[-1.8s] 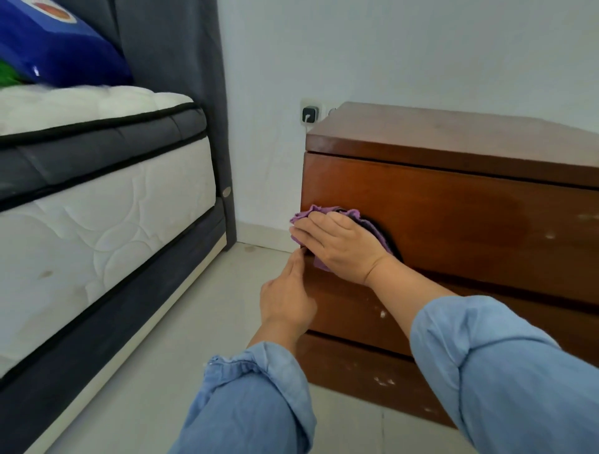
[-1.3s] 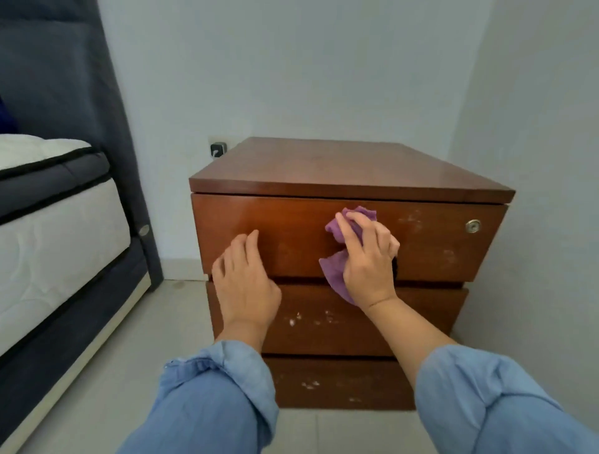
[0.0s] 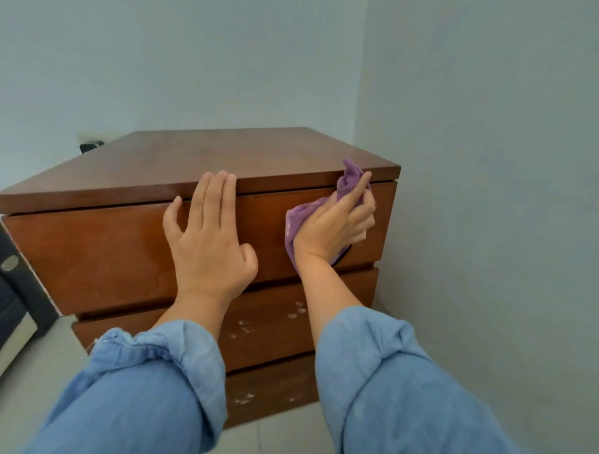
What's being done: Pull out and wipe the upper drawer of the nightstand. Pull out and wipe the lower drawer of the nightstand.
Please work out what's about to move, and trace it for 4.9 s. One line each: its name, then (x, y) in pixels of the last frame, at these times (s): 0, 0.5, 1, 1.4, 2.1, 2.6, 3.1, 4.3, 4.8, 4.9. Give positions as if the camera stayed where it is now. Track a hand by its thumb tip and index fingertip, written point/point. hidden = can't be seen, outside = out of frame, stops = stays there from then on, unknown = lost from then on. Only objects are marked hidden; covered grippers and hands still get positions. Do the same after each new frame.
purple cleaning cloth: hidden (340, 243) (349, 303) (347, 333) (302, 326) (307, 315) (359, 299) (271, 334) (201, 350) (199, 350)
brown wooden drawer: (257, 326) (257, 326) (257, 326) (257, 326) (254, 325) (258, 338) (251, 344) (254, 338) (262, 338) (268, 337)
left hand: (236, 242)/(225, 177) (240, 236)/(226, 176) (249, 243)/(228, 179) (256, 304)/(252, 257) (245, 315)/(234, 281) (248, 308)/(236, 292) (287, 321)/(277, 293) (175, 367)/(164, 309) (122, 365)/(115, 311) (96, 379)/(88, 322)

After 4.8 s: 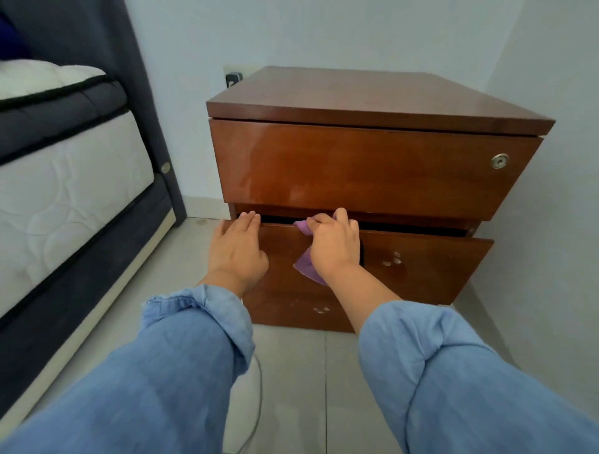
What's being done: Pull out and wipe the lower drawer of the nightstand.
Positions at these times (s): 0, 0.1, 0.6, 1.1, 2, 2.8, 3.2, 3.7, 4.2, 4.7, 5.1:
purple cleaning cloth: (314, 251) (312, 251) (268, 248) (239, 249) (373, 270) (294, 241) (267, 232) (299, 270) (268, 244) (330, 264) (340, 229)
brown wooden drawer: (348, 264) (353, 265) (347, 264) (344, 263) (343, 259) (338, 249) stops
left hand: (260, 245)/(257, 206) (243, 249)/(239, 210) (234, 256)/(233, 217) (221, 258)/(222, 222) (278, 251)/(283, 225) (254, 272)/(237, 242) (248, 279)/(234, 256) (244, 278)/(237, 257) (241, 279)/(236, 257) (262, 289)/(247, 271) (293, 284)/(275, 246)
right hand: (323, 234)/(315, 213) (321, 230)/(310, 212) (274, 235)/(271, 210) (246, 228)/(233, 213) (391, 239)/(383, 236) (298, 222)/(294, 212) (260, 246)/(243, 223) (294, 282)/(276, 275) (264, 263)/(242, 247) (324, 278)/(305, 277) (330, 247)/(311, 228)

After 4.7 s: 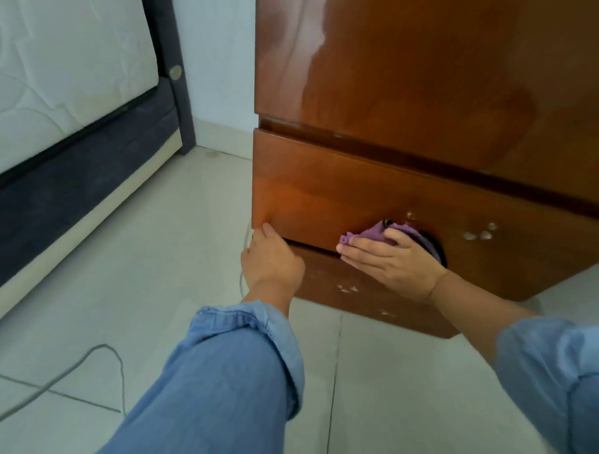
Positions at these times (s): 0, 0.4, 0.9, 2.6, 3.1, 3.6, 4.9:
purple cleaning cloth: (386, 238) (421, 191) (389, 262) (500, 216) (461, 260) (436, 288) (507, 275)
left hand: (285, 253)/(267, 225) (329, 255)/(315, 198) (333, 260)/(314, 205) (362, 239)/(391, 177) (392, 229)/(425, 173) (395, 225)/(424, 170) (449, 233)/(487, 183)
right hand: (374, 256)/(343, 248) (394, 214)/(378, 182) (377, 279)/(352, 265) (518, 215)/outside unknown

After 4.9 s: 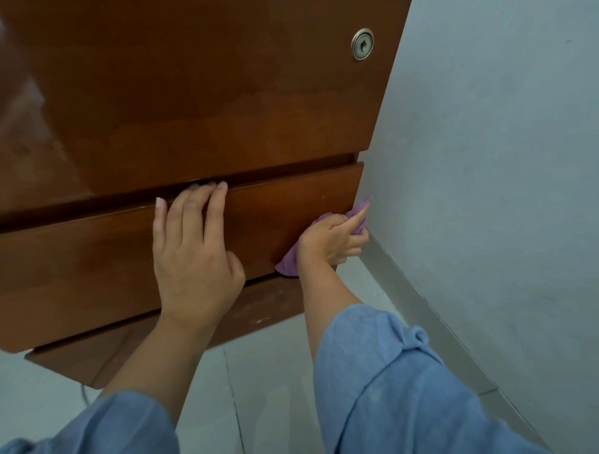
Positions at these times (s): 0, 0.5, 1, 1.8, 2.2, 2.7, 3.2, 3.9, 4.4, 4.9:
purple cleaning cloth: (314, 239) (300, 287) (343, 299) (340, 299) (327, 304) (260, 335) (243, 337) (150, 356) (123, 376) (63, 376)
brown wooden drawer: (225, 318) (225, 318) (225, 318) (217, 319) (216, 325) (212, 327) (211, 327) (216, 325) (209, 329) (205, 331)
left hand: (213, 247)/(214, 185) (217, 247)/(214, 185) (225, 335)/(228, 281) (208, 326)/(190, 299) (202, 336)/(190, 299) (196, 346)/(184, 298) (123, 375)/(106, 322) (67, 406)/(46, 347) (60, 403)/(40, 347) outside/(20, 357)
right hand: (347, 219)/(369, 206) (327, 257)/(341, 250) (344, 259)/(347, 244) (329, 269)/(332, 256) (312, 290)/(322, 261) (250, 316)/(253, 277) (228, 328)/(238, 283) (135, 373)/(147, 312) (103, 386)/(117, 322) (52, 406)/(51, 342)

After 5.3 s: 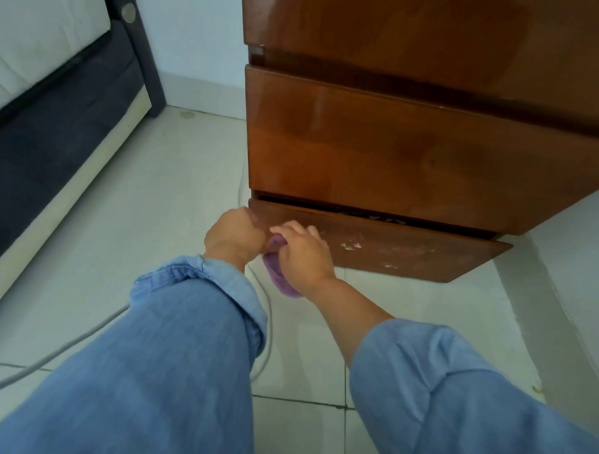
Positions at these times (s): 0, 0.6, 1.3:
purple cleaning cloth: (279, 264) (391, 273) (418, 275)
left hand: (255, 224)/(256, 221) (296, 232)/(298, 211) (392, 247)/(413, 216)
right hand: (282, 245)/(270, 226) (401, 236)/(393, 242) (468, 257)/(466, 268)

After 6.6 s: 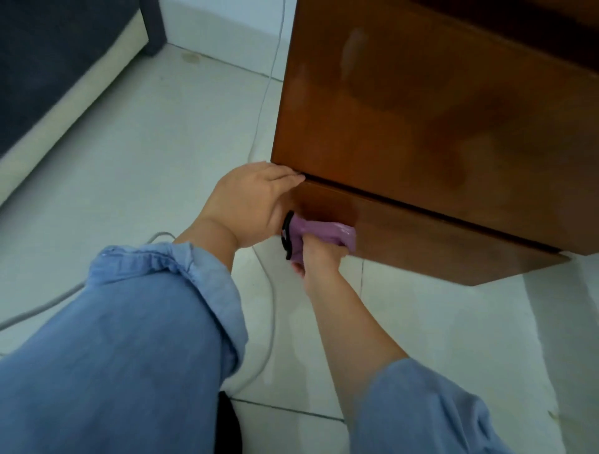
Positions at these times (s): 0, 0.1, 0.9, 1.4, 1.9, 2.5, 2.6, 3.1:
purple cleaning cloth: (314, 236) (314, 215) (311, 249) (309, 270) (312, 215) (304, 262) (322, 281) (500, 249)
left hand: (281, 198)/(295, 181) (282, 193)/(300, 176) (253, 197)/(287, 180) (269, 201)/(292, 171) (269, 197)/(290, 174) (273, 213)/(287, 177) (276, 216)/(288, 175) (520, 198)/(441, 238)
right hand: (298, 233)/(308, 236) (298, 213)/(329, 220) unknown

